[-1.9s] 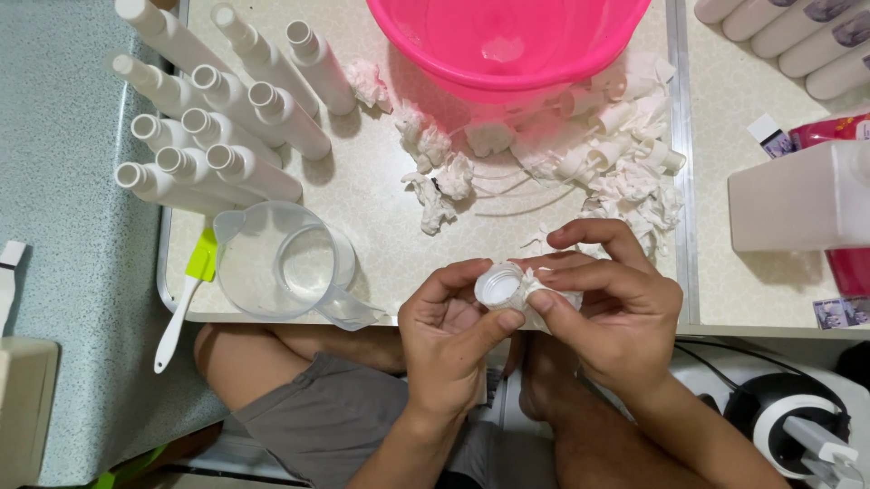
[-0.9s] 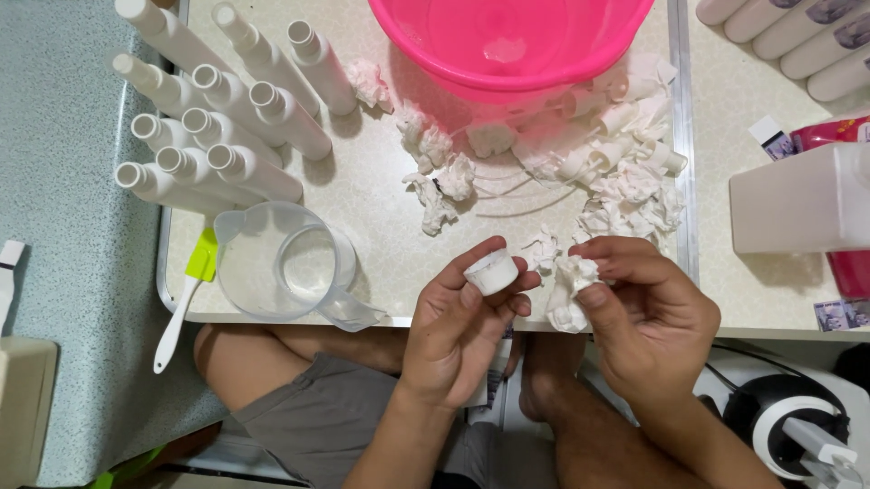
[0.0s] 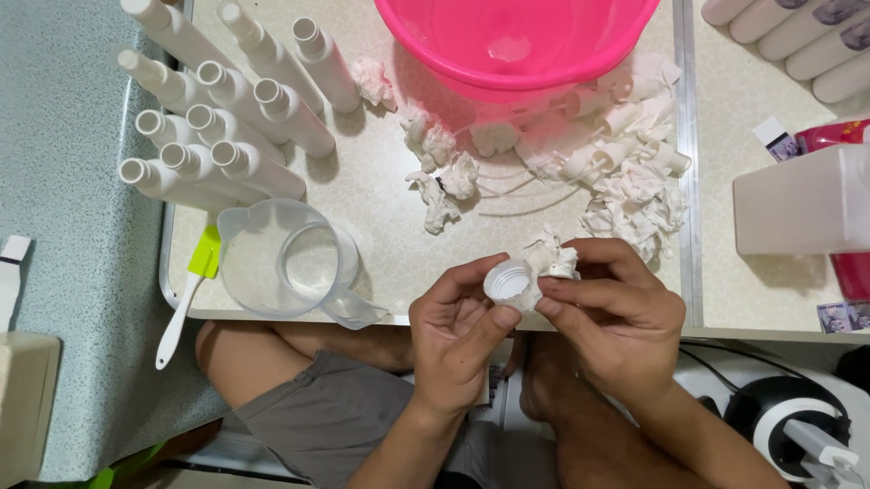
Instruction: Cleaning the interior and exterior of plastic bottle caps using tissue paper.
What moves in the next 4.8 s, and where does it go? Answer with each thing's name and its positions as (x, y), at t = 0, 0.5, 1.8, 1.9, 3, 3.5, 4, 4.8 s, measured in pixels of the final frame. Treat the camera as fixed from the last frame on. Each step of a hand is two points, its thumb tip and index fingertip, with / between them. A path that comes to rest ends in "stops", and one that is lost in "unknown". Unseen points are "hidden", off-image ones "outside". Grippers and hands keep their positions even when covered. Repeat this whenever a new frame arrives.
white plastic bottle cap: (508, 283) (517, 293) (516, 281) (516, 281) (533, 311) (538, 313) (515, 284) (509, 275)
crumpled white tissue: (555, 268) (562, 272) (555, 251) (563, 247) (547, 249) (562, 250) (554, 258) (532, 307)
left hand: (514, 309)/(501, 260) (527, 319)/(516, 265) (526, 304)/(525, 261) (508, 299)/(524, 263) (517, 326)/(547, 302) (535, 332)/(542, 299) (518, 313)/(516, 260) (493, 285)/(501, 248)
right hand: (539, 300)/(551, 284) (550, 305)/(562, 288) (548, 275)/(558, 261) (558, 276)/(569, 263) (545, 271)/(550, 257) (559, 281)/(568, 267) (549, 287)/(560, 274) (540, 319)/(549, 305)

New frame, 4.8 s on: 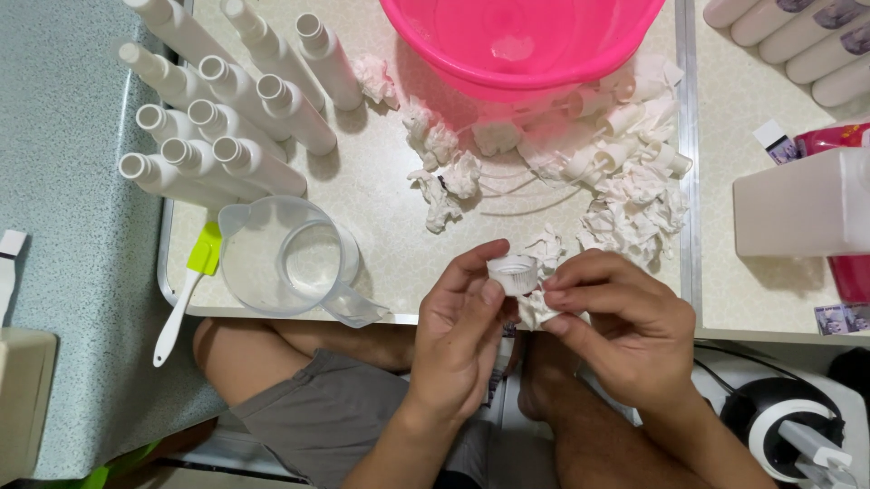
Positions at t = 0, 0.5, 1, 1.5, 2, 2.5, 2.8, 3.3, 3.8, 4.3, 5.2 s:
white plastic bottle cap: (513, 274) (515, 280) (516, 287) (505, 276) (489, 277) (509, 284) (515, 288) (519, 288) (514, 283) (518, 293) (510, 289)
crumpled white tissue: (536, 307) (543, 296) (535, 303) (533, 292) (551, 293) (552, 281) (545, 294) (542, 290) (540, 285) (547, 285) (537, 282)
left hand: (497, 284)/(504, 247) (509, 302)/(518, 256) (512, 313)/(523, 267) (508, 300)/(511, 254) (490, 303)/(490, 258) (512, 308)/(513, 264) (518, 312)/(525, 269) (525, 314)/(526, 267) (524, 307)/(518, 263) (537, 317)/(511, 271) (508, 302)/(520, 262)
right hand: (544, 319)/(553, 305) (539, 316)/(559, 282) (546, 313)/(550, 300) (537, 297)/(538, 288) (559, 297)/(557, 286) (552, 302)/(567, 292) (549, 311)/(563, 307) (550, 297)/(562, 296) (546, 292)/(556, 291) (556, 294)/(566, 290) (536, 294)/(555, 286)

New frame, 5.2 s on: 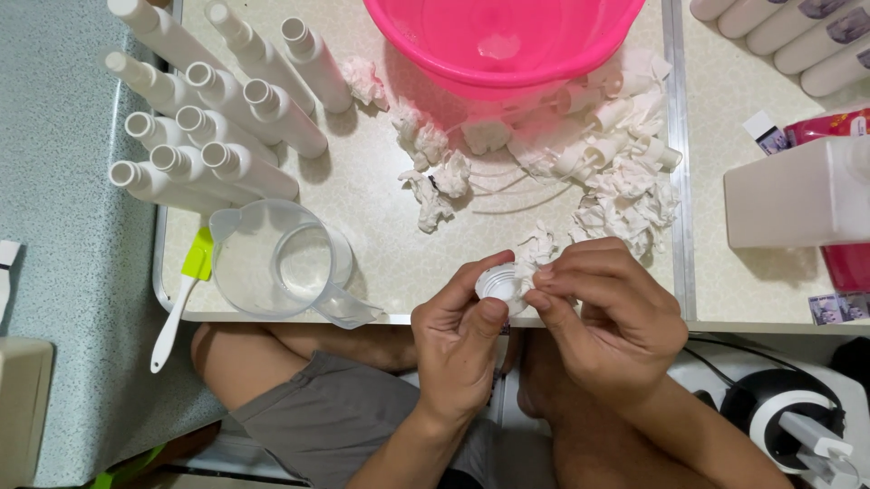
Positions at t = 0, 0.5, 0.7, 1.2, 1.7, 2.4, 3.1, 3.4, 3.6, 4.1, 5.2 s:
white plastic bottle cap: (500, 287) (497, 287) (495, 286) (496, 289) (498, 286) (512, 305) (501, 284) (500, 284) (502, 286) (506, 287) (501, 274)
crumpled white tissue: (526, 278) (522, 281) (520, 282) (527, 281) (526, 278) (565, 269) (525, 277) (525, 274) (527, 277) (534, 274) (523, 279)
left hand: (498, 299)/(510, 260) (499, 303)/(496, 258) (493, 299)/(501, 259) (503, 307)/(491, 262) (499, 298)/(499, 257) (496, 310)/(522, 273) (485, 285)/(516, 254) (488, 290)/(509, 258) (498, 302)/(507, 264) (502, 302)/(504, 258) (485, 283)/(505, 242)
right hand: (525, 291)/(543, 282) (525, 284)/(538, 280) (520, 288)/(537, 286) (529, 284)/(540, 284) (530, 280)/(541, 280) (567, 276)/(575, 272) (523, 286)/(537, 283) (524, 281)/(537, 277) (528, 280)/(540, 273) (536, 276)/(544, 268) (520, 288)/(536, 280)

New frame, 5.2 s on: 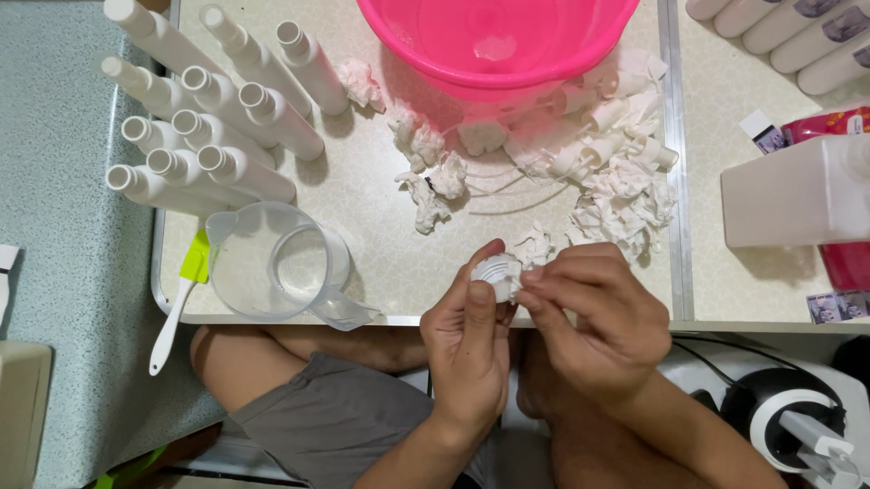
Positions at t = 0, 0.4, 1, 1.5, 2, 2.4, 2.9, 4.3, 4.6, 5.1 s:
crumpled white tissue: (517, 281) (509, 282) (516, 276) (519, 272) (522, 271) (521, 269) (521, 275) (496, 297) (529, 267) (523, 266)
left hand: (479, 285)/(500, 244) (472, 279)/(502, 261) (475, 277)/(498, 243) (477, 277)/(502, 242) (478, 274)/(506, 242) (476, 274)/(506, 241) (475, 276)/(516, 251) (456, 251)/(508, 238) (465, 251)/(524, 241) (466, 259)/(516, 268)
right hand: (514, 290)/(530, 282) (512, 284)/(516, 276) (516, 281)/(525, 274) (519, 276)/(527, 269) (522, 276)/(530, 269) (520, 277)/(531, 268) (522, 280)/(533, 274) (500, 310)/(509, 298) (535, 274)/(544, 264) (523, 275)/(530, 270)

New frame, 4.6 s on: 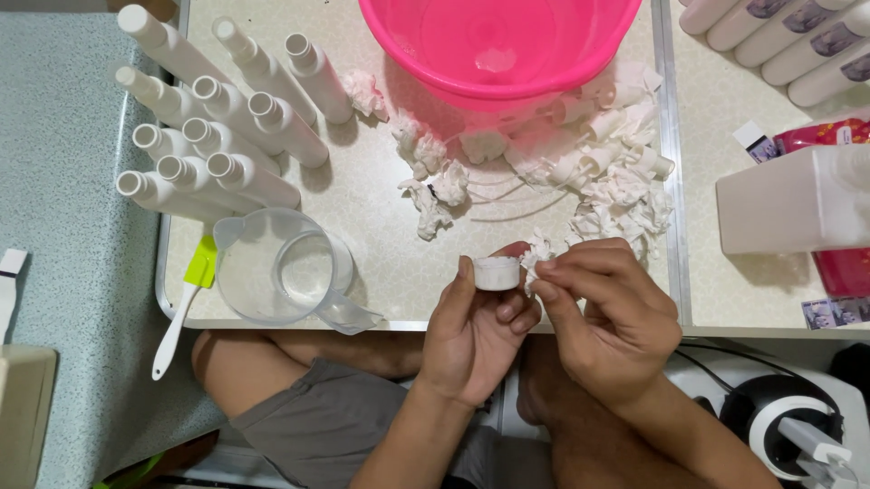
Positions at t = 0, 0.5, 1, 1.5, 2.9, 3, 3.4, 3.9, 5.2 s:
white plastic bottle cap: (496, 273) (500, 280) (512, 288) (499, 293) (511, 299) (508, 294) (510, 298) (509, 297) (505, 292)
crumpled white tissue: (531, 272) (526, 271) (532, 274) (521, 281) (588, 276) (539, 296) (530, 283) stops
left hand: (468, 256)/(525, 247) (469, 264)/(518, 272) (482, 277)/(534, 284) (475, 286)/(521, 275) (479, 289)/(534, 283) (481, 287)/(530, 280) (489, 302)/(535, 290) (488, 305)/(532, 292) (489, 294)/(529, 283)
right hand: (538, 278)/(546, 268) (525, 279)/(532, 274) (528, 275)/(541, 271) (525, 296)/(532, 288) (584, 287)/(601, 280) (536, 307)/(558, 288) (533, 278)/(542, 276) (530, 286)/(540, 279) (541, 285)/(540, 274)

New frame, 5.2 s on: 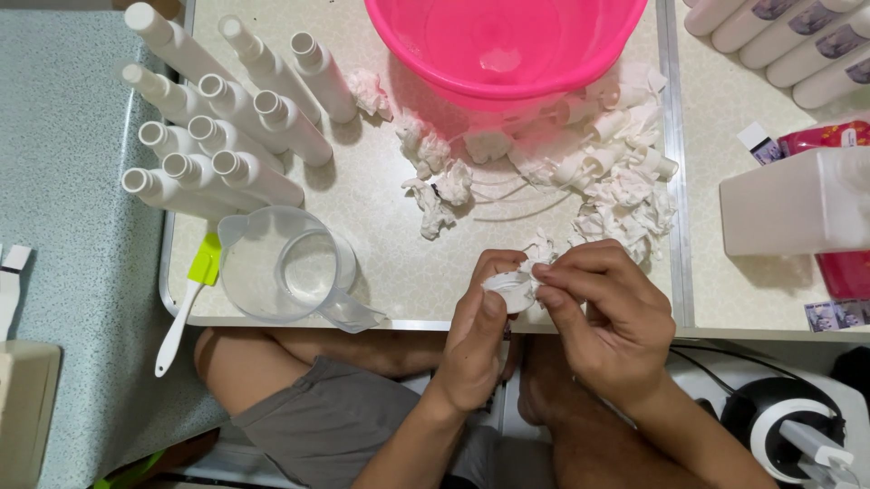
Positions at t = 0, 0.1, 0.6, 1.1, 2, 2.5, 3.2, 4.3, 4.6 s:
white plastic bottle cap: (507, 291) (508, 292) (490, 285) (496, 281) (475, 276) (487, 269) (505, 284) (520, 305) (520, 303)
crumpled white tissue: (529, 277) (528, 278) (512, 293) (515, 296) (534, 308) (511, 302) (534, 278) (535, 294) (535, 292)
left hand: (492, 292)/(531, 281) (485, 288)/(537, 275) (471, 292)/(511, 275) (482, 289)/(507, 268) (447, 273)/(496, 262) (455, 264)/(508, 256) (508, 301)/(512, 243) (538, 331)/(531, 278) (540, 328)/(529, 273)
right hand: (543, 284)/(543, 273) (544, 286)/(540, 275) (529, 304)/(522, 289) (527, 308)/(521, 290) (538, 311)/(537, 297) (514, 311)/(520, 296) (546, 291)/(540, 273) (540, 291)/(533, 285) (540, 290)/(534, 282)

